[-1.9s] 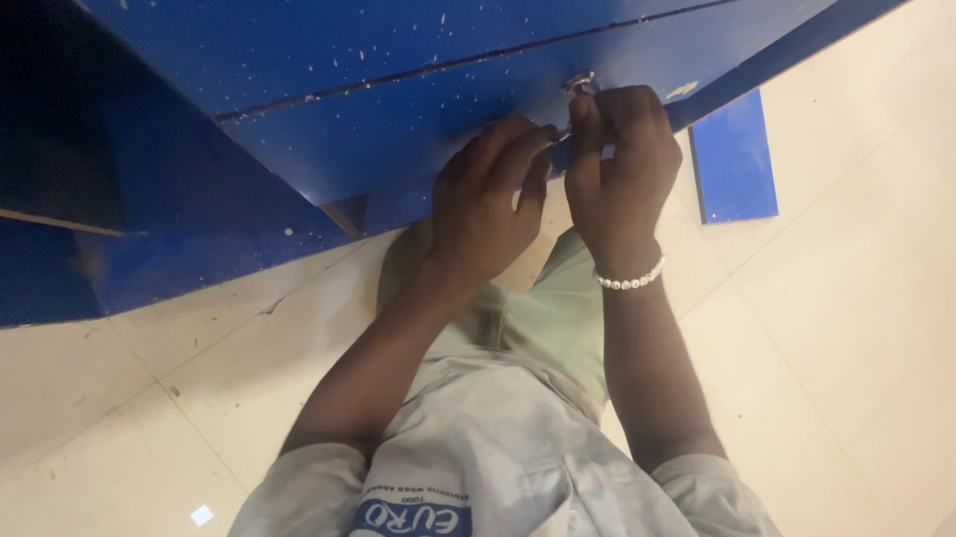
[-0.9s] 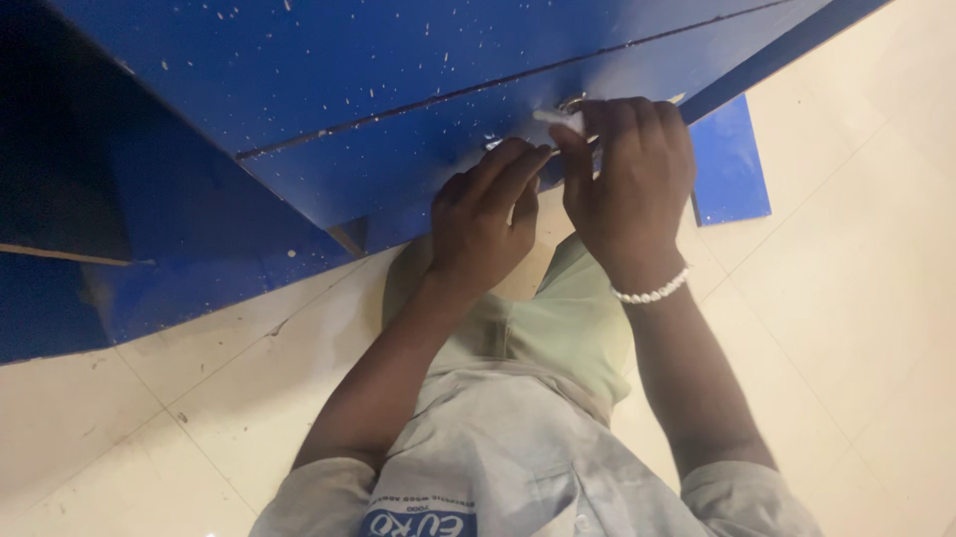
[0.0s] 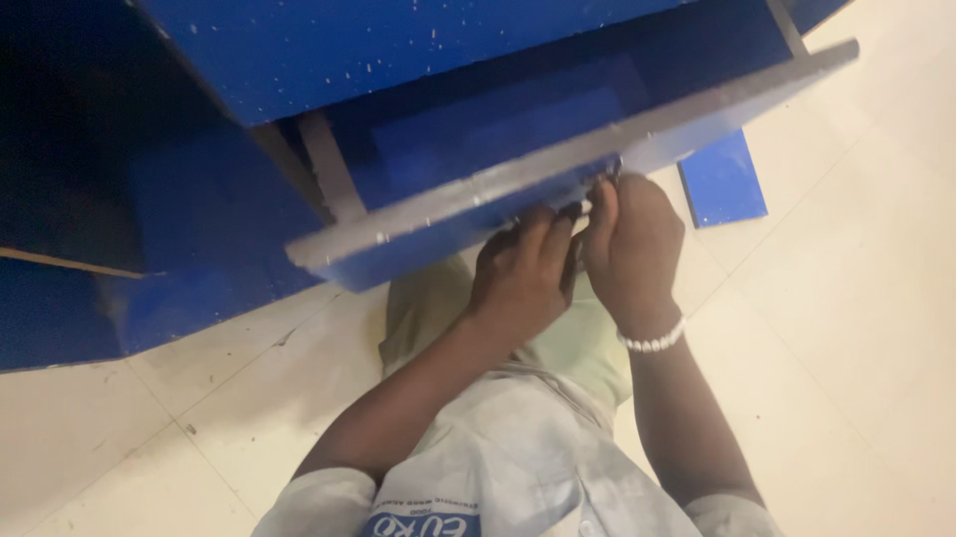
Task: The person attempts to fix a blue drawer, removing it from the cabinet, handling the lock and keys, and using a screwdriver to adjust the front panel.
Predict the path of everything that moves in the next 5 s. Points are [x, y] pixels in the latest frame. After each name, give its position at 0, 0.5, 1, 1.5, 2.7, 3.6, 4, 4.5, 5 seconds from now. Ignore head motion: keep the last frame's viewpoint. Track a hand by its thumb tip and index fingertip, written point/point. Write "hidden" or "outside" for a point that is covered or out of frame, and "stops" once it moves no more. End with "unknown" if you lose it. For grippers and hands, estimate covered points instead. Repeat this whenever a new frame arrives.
blue drawer with short front panel: [530, 164] [514, 170] [515, 168] [523, 172] [508, 177] [475, 163] [463, 161] [469, 110] [483, 108]
bunch of small silver keys: [609, 176] [592, 221] [611, 239] [628, 256] [596, 223] [575, 149] [566, 125] [551, 102] [573, 94]
left hand: [575, 250]/[575, 213] [560, 262]/[559, 217] [544, 247]/[543, 199] [539, 252]/[539, 207] [537, 266]/[535, 231] [549, 180]/[547, 147] [542, 171]/[547, 145] [534, 156]/[537, 129] [544, 151]/[556, 121]
right hand: [605, 186]/[603, 198] [583, 203]/[590, 201] [607, 236]/[605, 232] [608, 231]/[618, 217] [585, 211]/[586, 185] [553, 129]/[563, 129] [563, 126]/[568, 128] [549, 106]/[559, 119] [576, 107]/[582, 118]

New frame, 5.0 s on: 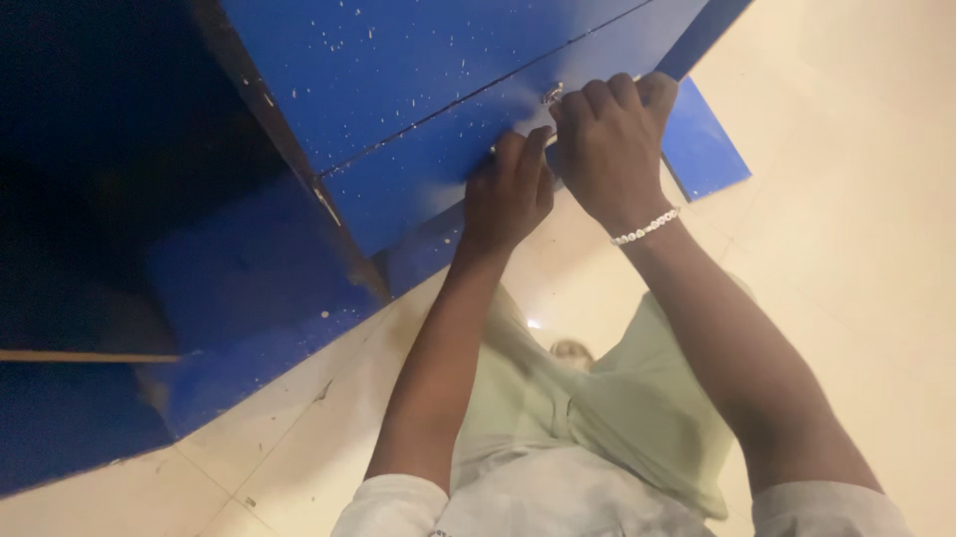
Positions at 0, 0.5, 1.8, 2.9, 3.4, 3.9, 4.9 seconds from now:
blue drawer with short front panel: [475, 137] [477, 132] [573, 179] [539, 157] [482, 138] [480, 133] [445, 98]
bunch of small silver keys: [554, 98] [559, 99] [655, 286] [740, 163] outside outside hidden
left hand: [541, 160]/[545, 128] [543, 161]/[548, 129] [633, 273]/[615, 235] [584, 224]/[579, 198] [533, 181]/[527, 146] [555, 194]/[530, 142] outside
right hand: [560, 109]/[569, 117] [564, 105]/[573, 119] [663, 287]/[648, 289] [744, 170]/[746, 166] outside outside outside

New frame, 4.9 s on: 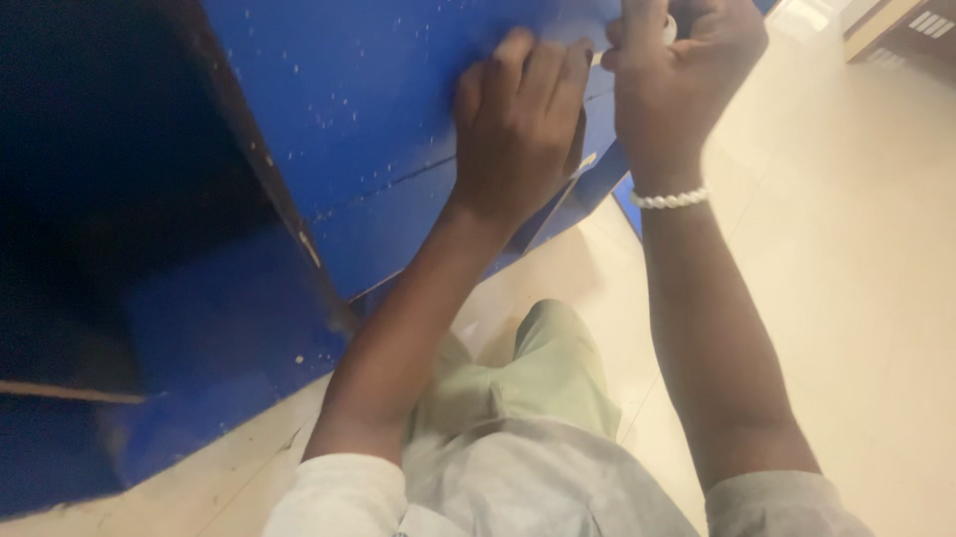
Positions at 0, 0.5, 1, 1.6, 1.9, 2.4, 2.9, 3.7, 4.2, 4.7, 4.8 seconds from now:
blue drawer with tall front panel: [418, 75] [418, 75] [418, 75] [418, 75] [418, 75] [418, 75] [418, 75] [418, 75] [418, 75] [404, 101] [397, 109]
bunch of small silver keys: hidden hidden hidden hidden hidden [609, 116] [590, 161] [596, 83] [600, 34] [589, 42] [594, 41]
left hand: [570, 87]/[583, 39] [570, 97]/[586, 47] [560, 106]/[586, 46] [575, 110]/[605, 49] [546, 92]/[577, 35] [582, 113]/[566, 65] [582, 111]/[565, 111] [544, 108]/[564, 63] [571, 122]/[582, 80] [545, 117]/[556, 71] [542, 108]/[554, 62]
right hand: outside/[633, 24] outside/[653, 26] outside/[652, 30] outside/[672, 12] unknown

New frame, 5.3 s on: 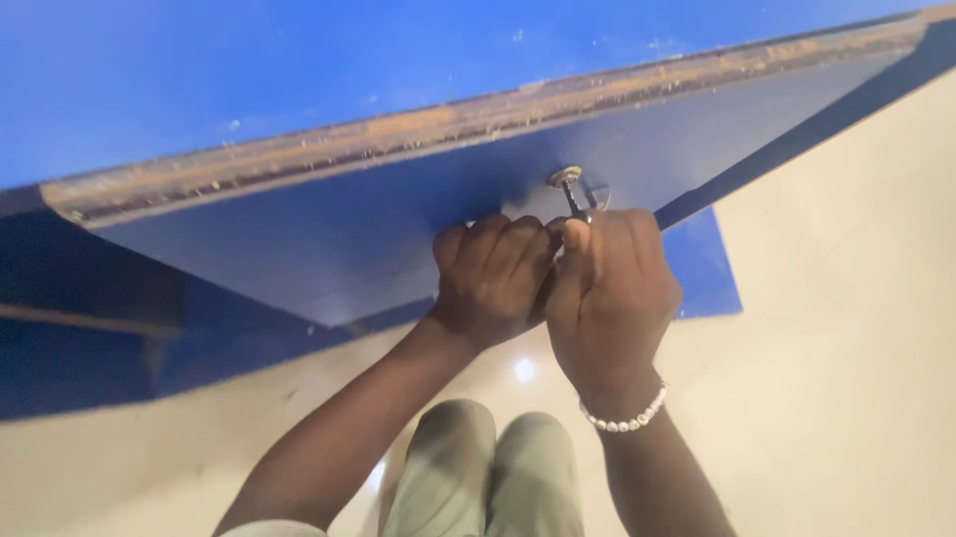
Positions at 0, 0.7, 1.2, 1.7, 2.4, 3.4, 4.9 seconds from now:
blue drawer with tall front panel: [493, 179] [590, 286] [598, 285] [655, 255] [624, 278] [624, 277] [589, 248]
bunch of small silver keys: [577, 206] [600, 333] [594, 340] [614, 355] [602, 353] [586, 354] [602, 330]
left hand: [555, 248]/[551, 228] [564, 385]/[568, 315] [562, 426]/[582, 357] [608, 276]/[568, 301] [588, 295]/[580, 282] [595, 275]/[570, 299] [584, 433]/[597, 391]
right hand: [572, 223]/[572, 234] [610, 356]/[597, 347] [602, 355]/[581, 351] [629, 361]/[595, 364] [600, 372]/[581, 365] [607, 342]/[569, 363] [612, 309]/[595, 319]

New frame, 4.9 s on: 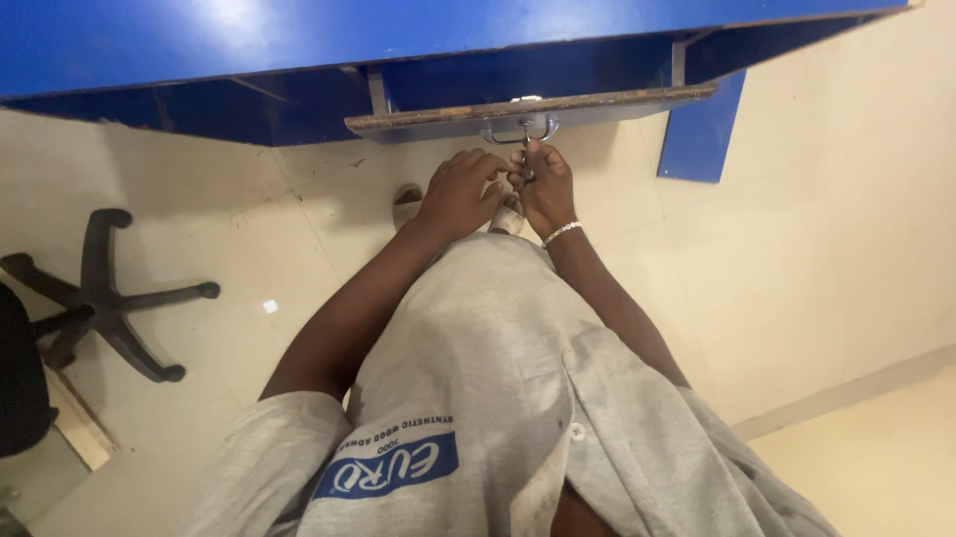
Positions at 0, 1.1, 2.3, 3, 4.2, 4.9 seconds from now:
blue drawer with tall front panel: [526, 104] [505, 122] stops
bunch of small silver keys: [527, 154] [501, 147] [517, 153] [524, 170] [500, 144] [500, 151]
left hand: [496, 188]/[506, 171] [509, 144]/[514, 147] [506, 150]/[514, 143] [519, 147]/[530, 148] [502, 137]/[507, 139] [504, 143]/[506, 139]
right hand: [534, 142]/[526, 148] [509, 152]/[503, 155] [508, 178]/[503, 168] [531, 155]/[518, 157] [501, 148]/[490, 158] [501, 156]/[498, 166]

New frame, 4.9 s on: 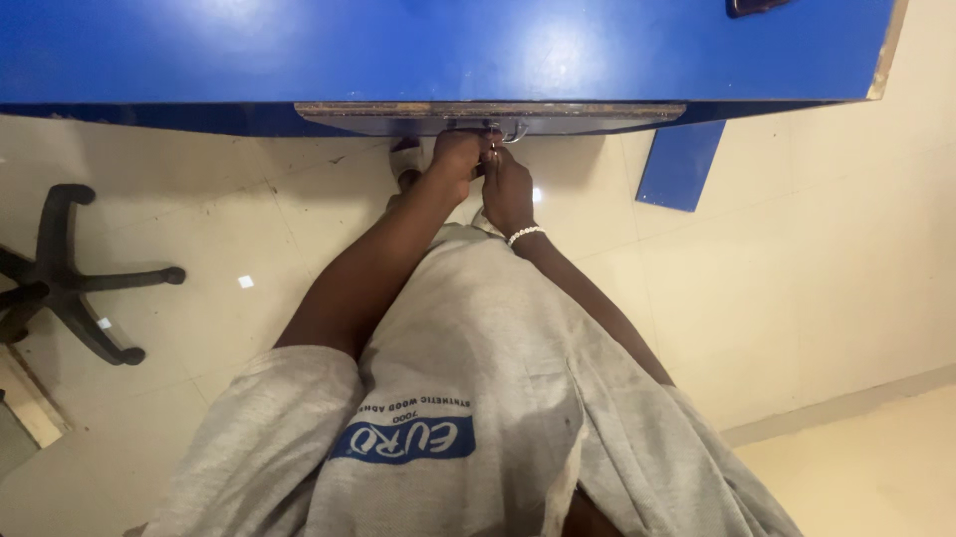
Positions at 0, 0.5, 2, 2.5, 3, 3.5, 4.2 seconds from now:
bunch of small silver keys: [491, 145] [501, 141] outside outside outside [473, 45] [444, 253]
yellow screwdriver with green handle: hidden hidden outside outside outside [607, 95] [448, 177]
left hand: [494, 139]/[496, 136] [480, 135]/[489, 140] [470, 153]/[480, 119] [491, 59]/[484, 36] [479, 17]/outside [461, 20]/[469, 38] [440, 223]/[441, 215]
right hand: [491, 150]/[486, 160] [502, 130]/[494, 150] [569, 17]/outside [566, 17]/outside [579, 33]/[594, 21] [580, 208]/[583, 191] [503, 253]/[501, 252]

